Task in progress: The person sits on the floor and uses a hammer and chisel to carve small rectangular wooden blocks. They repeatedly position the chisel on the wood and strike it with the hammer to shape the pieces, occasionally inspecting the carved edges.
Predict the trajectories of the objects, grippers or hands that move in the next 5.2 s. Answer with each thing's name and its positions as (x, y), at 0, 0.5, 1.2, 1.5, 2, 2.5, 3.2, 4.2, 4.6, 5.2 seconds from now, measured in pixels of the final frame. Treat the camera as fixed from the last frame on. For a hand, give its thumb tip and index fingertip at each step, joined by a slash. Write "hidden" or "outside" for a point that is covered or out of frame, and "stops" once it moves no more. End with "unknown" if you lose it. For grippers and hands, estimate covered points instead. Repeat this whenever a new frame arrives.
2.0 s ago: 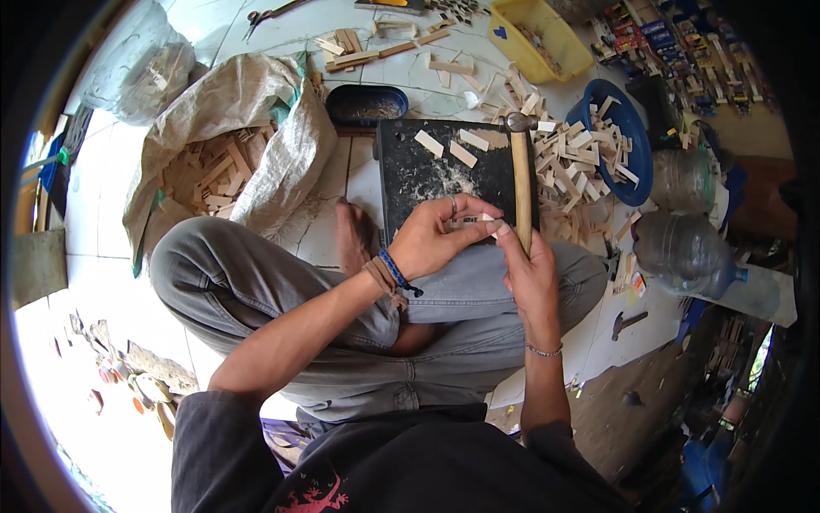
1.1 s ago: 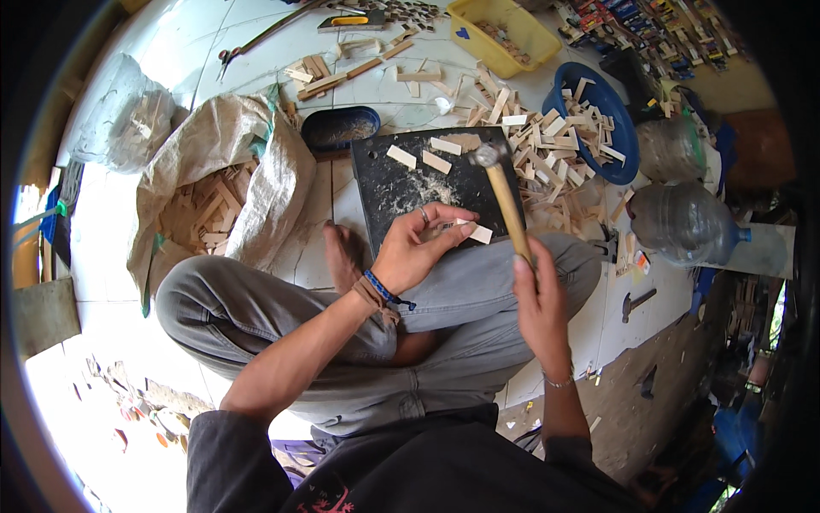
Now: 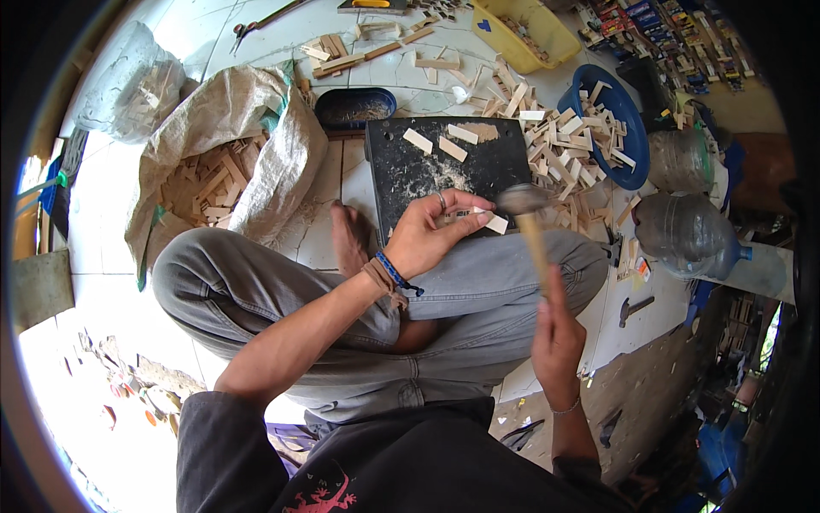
wooden-handled hammer: (533, 239) (514, 177) (523, 172) (521, 173) (546, 237) (591, 253) (583, 258) (566, 249) (562, 193) (507, 172)
small wooden block on a printed strip: (491, 221) (485, 219) (487, 217) (492, 219) (493, 218) (494, 218) (494, 217) (493, 219) (483, 226) (465, 220)
left hand: (483, 220)/(487, 208) (483, 228)/(486, 205) (480, 228)/(478, 210) (481, 229)/(483, 209) (478, 228)/(478, 209) (477, 227)/(479, 208) (478, 228)/(476, 210) (478, 228)/(479, 210) (468, 233)/(479, 210) (443, 230)/(459, 197)
right hand: (538, 302)/(547, 264) (500, 216)/(496, 232) (505, 213)/(498, 236) (511, 216)/(504, 228) (550, 303)/(565, 264) (555, 302)/(576, 267) (555, 300)/(575, 267) (554, 298)/(573, 264) (557, 235)/(575, 203) (480, 232)/(483, 205)

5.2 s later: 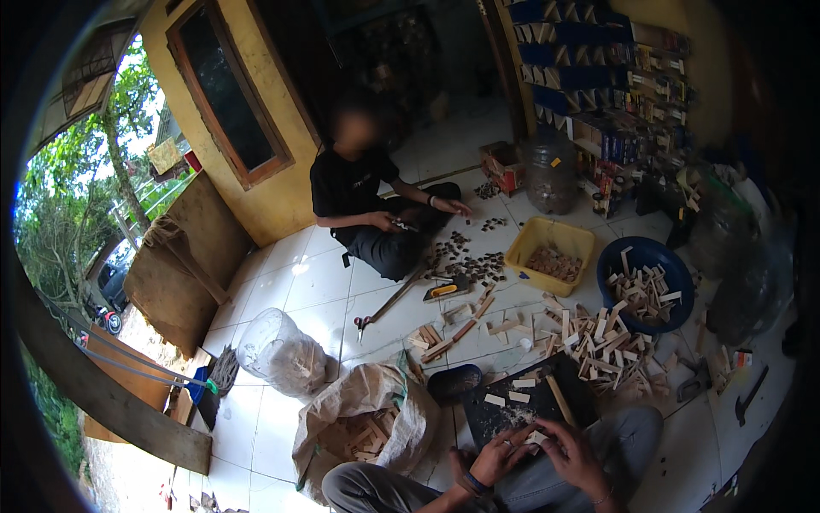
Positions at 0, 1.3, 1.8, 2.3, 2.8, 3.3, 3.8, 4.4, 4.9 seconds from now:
left hand: (527, 449)/(532, 424) (374, 466)/(373, 450) (371, 408)/(373, 395) (477, 411)/(493, 397) (482, 396)/(478, 381) (480, 395)/(477, 384) (487, 401)/(483, 387) (482, 396)/(483, 384) (473, 392)/(467, 382)
right hand: (541, 444)/(542, 426) (518, 407)/(523, 385) (521, 404)/(523, 387) (512, 395)/(518, 386) (497, 396)/(501, 390) (497, 412)/(490, 389) (494, 417)/(492, 387) (492, 420)/(497, 388) (488, 422)/(497, 393)

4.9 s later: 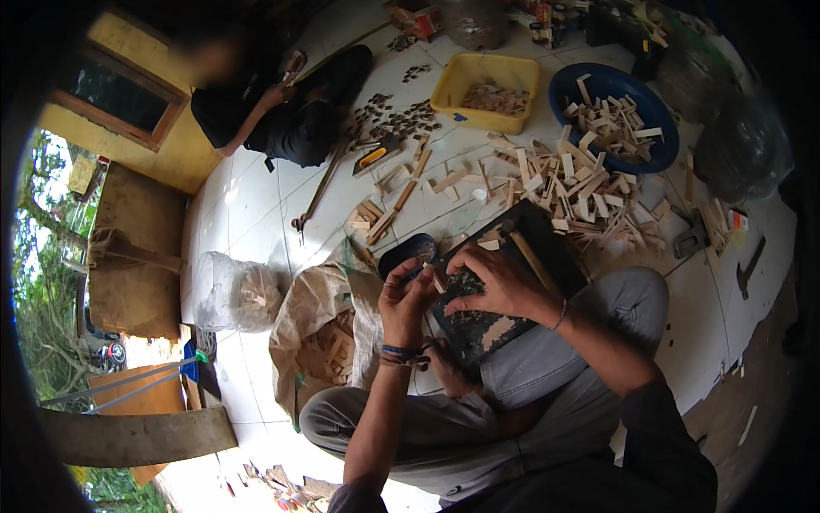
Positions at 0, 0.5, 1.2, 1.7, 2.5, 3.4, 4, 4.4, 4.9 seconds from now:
small flat wooden block: (436, 280) (444, 281) (449, 270) (454, 269) (475, 253) (469, 263) (512, 314) (496, 313) (494, 314)
left hand: (423, 273)/(415, 260) (429, 275)/(426, 265) (438, 278)/(422, 265) (438, 277)/(427, 258) (360, 363)/(355, 351) (315, 331)/(302, 301) (491, 326)/(479, 292) (496, 330)/(471, 285) (500, 328)/(473, 283)
right hand: (449, 309)/(451, 269) (449, 295)/(455, 279) (455, 284)/(453, 263) (459, 281)/(460, 263) (484, 259)/(481, 242) (476, 272)/(475, 256) (522, 308)/(517, 305) (511, 305)/(509, 302) (513, 301)/(511, 301)

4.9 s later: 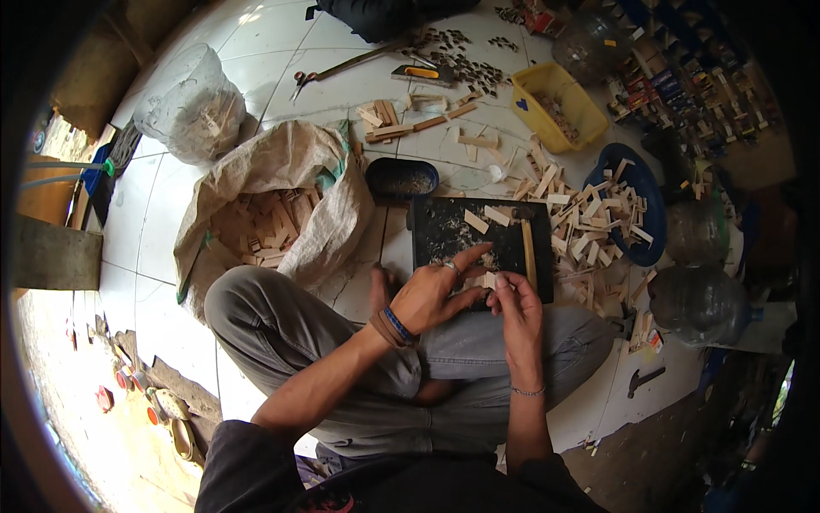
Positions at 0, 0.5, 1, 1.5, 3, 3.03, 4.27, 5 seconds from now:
small flat wooden block: (489, 280) (488, 282) (490, 281) (490, 282) (460, 281) (460, 280) (455, 274) (468, 283)
left hand: (481, 295)/(485, 241) (481, 296)/(487, 242) (480, 296)/(486, 241) (480, 295)/(487, 243) (375, 178)/(370, 175) (376, 179)/(368, 175) (360, 160)/(364, 155) (434, 213)/(442, 206)
right hand: (500, 279)/(493, 276) (498, 279)/(491, 278) (499, 278)/(491, 276) (499, 278)/(491, 276) (468, 282)/(460, 278) (467, 281)/(460, 276) (462, 272)/(455, 271) (476, 282)/(467, 280)

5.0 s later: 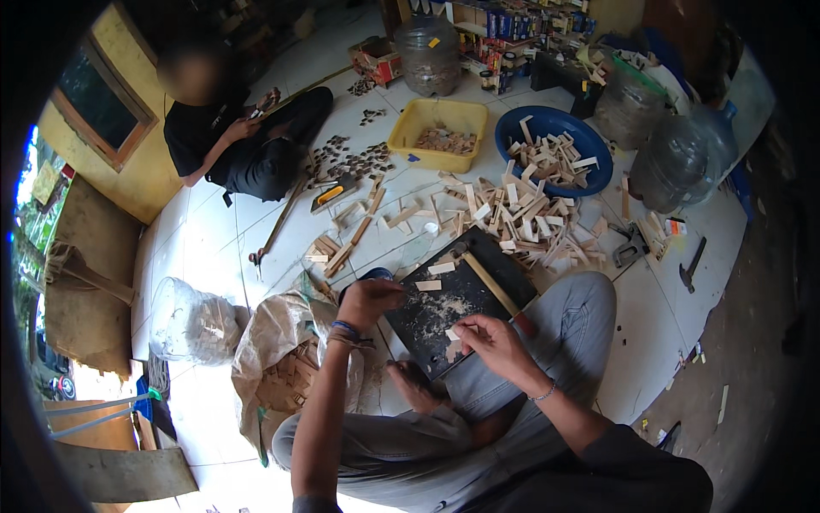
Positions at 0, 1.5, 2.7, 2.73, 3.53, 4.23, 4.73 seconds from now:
small flat wooden block: (454, 333) (452, 332) (453, 331) (453, 332) (468, 324) stops
left hand: (399, 299)/(402, 289) (402, 297)/(405, 281) (429, 339)/(435, 329) (429, 340)/(435, 331) (452, 327)/(452, 316) stops
right hand: (457, 329)/(453, 331) (457, 330)/(454, 329) (455, 328)/(453, 329) (456, 327)/(454, 328) (475, 316)/(471, 319) stops

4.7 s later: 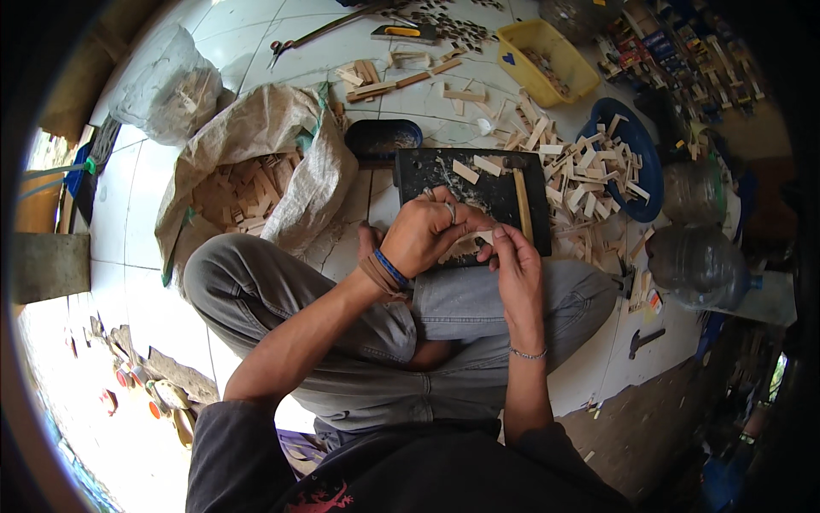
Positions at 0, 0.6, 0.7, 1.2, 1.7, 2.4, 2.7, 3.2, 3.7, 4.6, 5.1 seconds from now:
wooden-handled hammer: (523, 205) (523, 205) (523, 208) (524, 256) (522, 264) (536, 237) (514, 200) (519, 193) stops
left hand: (465, 231)/(484, 221) (471, 245)/(486, 228) (472, 242)/(485, 224) (477, 233)/(472, 206) (476, 233)/(471, 213) (477, 233)/(472, 211) (477, 239)/(476, 209) (489, 248)/(487, 215) (488, 245)/(487, 221) (487, 244)/(486, 220) (496, 246)/(498, 223)
right hand: (496, 228)/(482, 229) (518, 225)/(531, 216) (518, 234)/(538, 220) (546, 308)/(552, 278) (543, 317)/(551, 282) (537, 290)/(544, 267) (502, 237)/(498, 255) (509, 230)/(508, 251) (512, 228)/(510, 248) (511, 231)/(506, 245) (508, 230)/(501, 243)

